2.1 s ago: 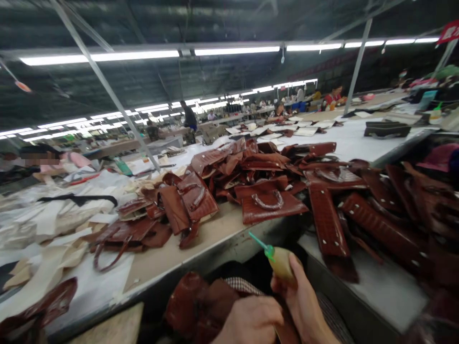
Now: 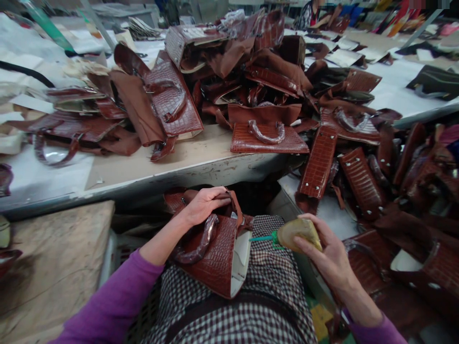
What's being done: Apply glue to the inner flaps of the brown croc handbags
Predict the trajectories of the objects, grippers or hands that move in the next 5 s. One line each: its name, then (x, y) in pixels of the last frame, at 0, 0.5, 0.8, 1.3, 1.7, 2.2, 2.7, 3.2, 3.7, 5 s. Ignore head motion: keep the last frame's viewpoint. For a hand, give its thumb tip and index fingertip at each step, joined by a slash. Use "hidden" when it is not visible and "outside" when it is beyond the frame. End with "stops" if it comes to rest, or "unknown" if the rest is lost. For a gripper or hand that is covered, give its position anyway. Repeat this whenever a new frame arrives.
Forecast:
glue bottle with green nozzle: (297, 235) (295, 248) (295, 230) (292, 253) (292, 259) (301, 264) (319, 260) (323, 255) (279, 225) (279, 224)
brown croc handbag: (214, 248) (214, 249) (213, 248) (213, 249) (213, 249) (213, 248) (211, 237) (174, 258) (177, 254) (181, 254)
left hand: (231, 200)/(227, 204) (232, 201)/(228, 205) (231, 201)/(228, 204) (231, 201)/(227, 205) (231, 202)/(229, 206) (232, 203)/(230, 206) (212, 190)/(214, 190) (209, 264)/(217, 265) (192, 253)/(203, 255) (198, 257)/(205, 262)
right hand: (295, 238)/(299, 221) (294, 247)/(296, 229) (293, 232)/(299, 217) (291, 254)/(292, 234) (291, 261)/(291, 240) (299, 265)/(302, 248) (325, 257)/(317, 245) (328, 252)/(320, 239) (279, 224)/(283, 213) (277, 226)/(280, 212)

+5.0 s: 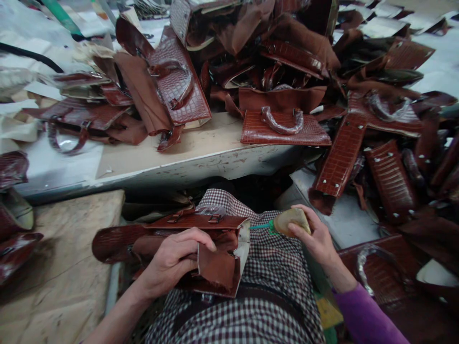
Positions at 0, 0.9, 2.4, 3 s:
glue bottle with green nozzle: (290, 223) (291, 242) (293, 254) (293, 251)
right hand: (289, 225)/(292, 210) (289, 239)/(291, 229) (291, 250)/(292, 239) (291, 247)/(293, 235)

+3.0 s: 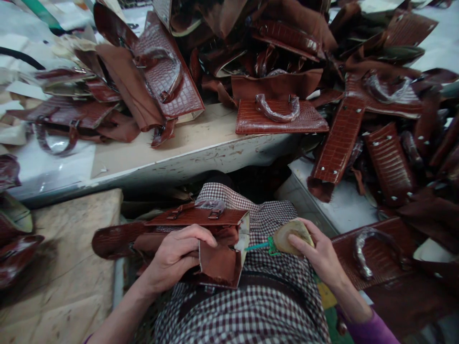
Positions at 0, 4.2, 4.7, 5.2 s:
glue bottle with green nozzle: (292, 238) (364, 240) (317, 202) (315, 161)
brown croc handbag: (280, 109) (264, 164) (248, 198) (216, 266)
left hand: (206, 250)/(213, 255) (260, 132)/(256, 137) unknown
right hand: (290, 234)/(291, 223) (386, 239)/(359, 224) (330, 201)/(303, 190) (329, 161)/(304, 152)

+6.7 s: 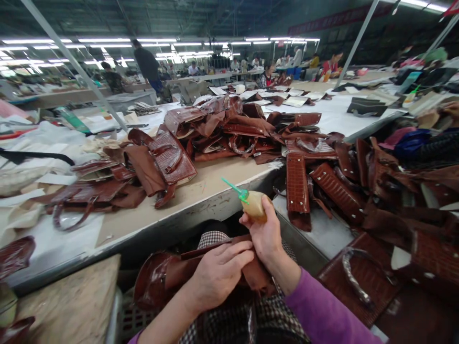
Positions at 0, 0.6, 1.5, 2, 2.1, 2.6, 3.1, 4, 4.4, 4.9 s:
glue bottle with green nozzle: (254, 205) (303, 241) (289, 240) (291, 251) (292, 258) (294, 259) (294, 270) (294, 268) (311, 253) (322, 260)
brown croc handbag: (212, 282) (206, 275) (218, 278) (218, 277) (218, 277) (219, 278) (219, 278) (221, 278) (217, 264) (189, 299)
left hand: (241, 263)/(259, 257) (212, 229)/(217, 226) (226, 232)/(228, 234) (226, 235)/(230, 234) (226, 235)/(230, 234) (226, 235)/(231, 234) (225, 236)/(229, 236) (227, 236)/(232, 235) (214, 226)/(218, 223) (211, 301)/(226, 290)
right hand: (261, 197)/(252, 203) (307, 237)/(299, 223) (285, 239)/(289, 227) (290, 253)/(289, 237) (289, 260)/(289, 243) (291, 259)/(292, 243) (292, 273)/(290, 254) (291, 269)/(289, 251) (313, 245)/(304, 243) (323, 254)/(316, 246)

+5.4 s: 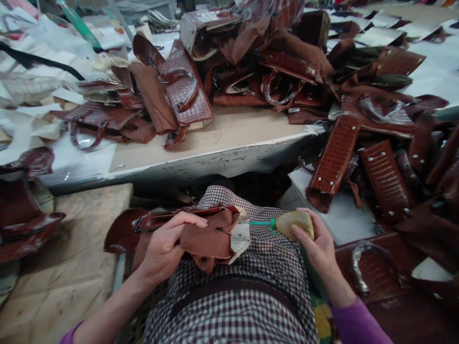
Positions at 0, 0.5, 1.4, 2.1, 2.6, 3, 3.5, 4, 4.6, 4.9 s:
glue bottle with green nozzle: (294, 226) (290, 217) (289, 224) (290, 222) (295, 234) (292, 245) (293, 257) (294, 257) (292, 245) (298, 252)
brown croc handbag: (188, 237) (189, 239) (190, 242) (190, 242) (186, 249) (186, 247) (187, 247) stops
left hand: (195, 232)/(204, 231) (200, 240)/(210, 239) (199, 245)/(208, 244) (199, 246)/(210, 246) (200, 262)/(209, 260) (199, 261)/(210, 260) (201, 258)/(210, 256) (204, 256)/(213, 256) stops
right hand: (292, 225)/(297, 212) (288, 217)/(291, 204) (288, 226)/(290, 212) (289, 225)/(293, 209) (294, 229)/(295, 220) (290, 240)/(291, 233) (290, 250)/(289, 243) (292, 252)/(291, 240) (291, 242)/(296, 233) (298, 243)/(294, 242)

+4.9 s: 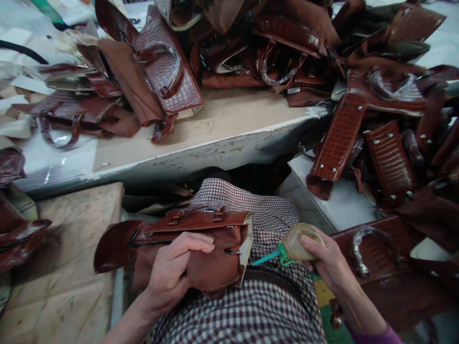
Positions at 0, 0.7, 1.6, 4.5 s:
glue bottle with green nozzle: (302, 244) (297, 259) (311, 245) hidden
brown croc handbag: (187, 248) (187, 248) (183, 238) (190, 224)
left hand: (203, 257)/(213, 256) (203, 256)/(211, 255) (198, 234)/(207, 230) (255, 257)/(256, 256)
right hand: (302, 236)/(297, 233) (296, 254)/(291, 241) (317, 238)/(308, 235) unknown

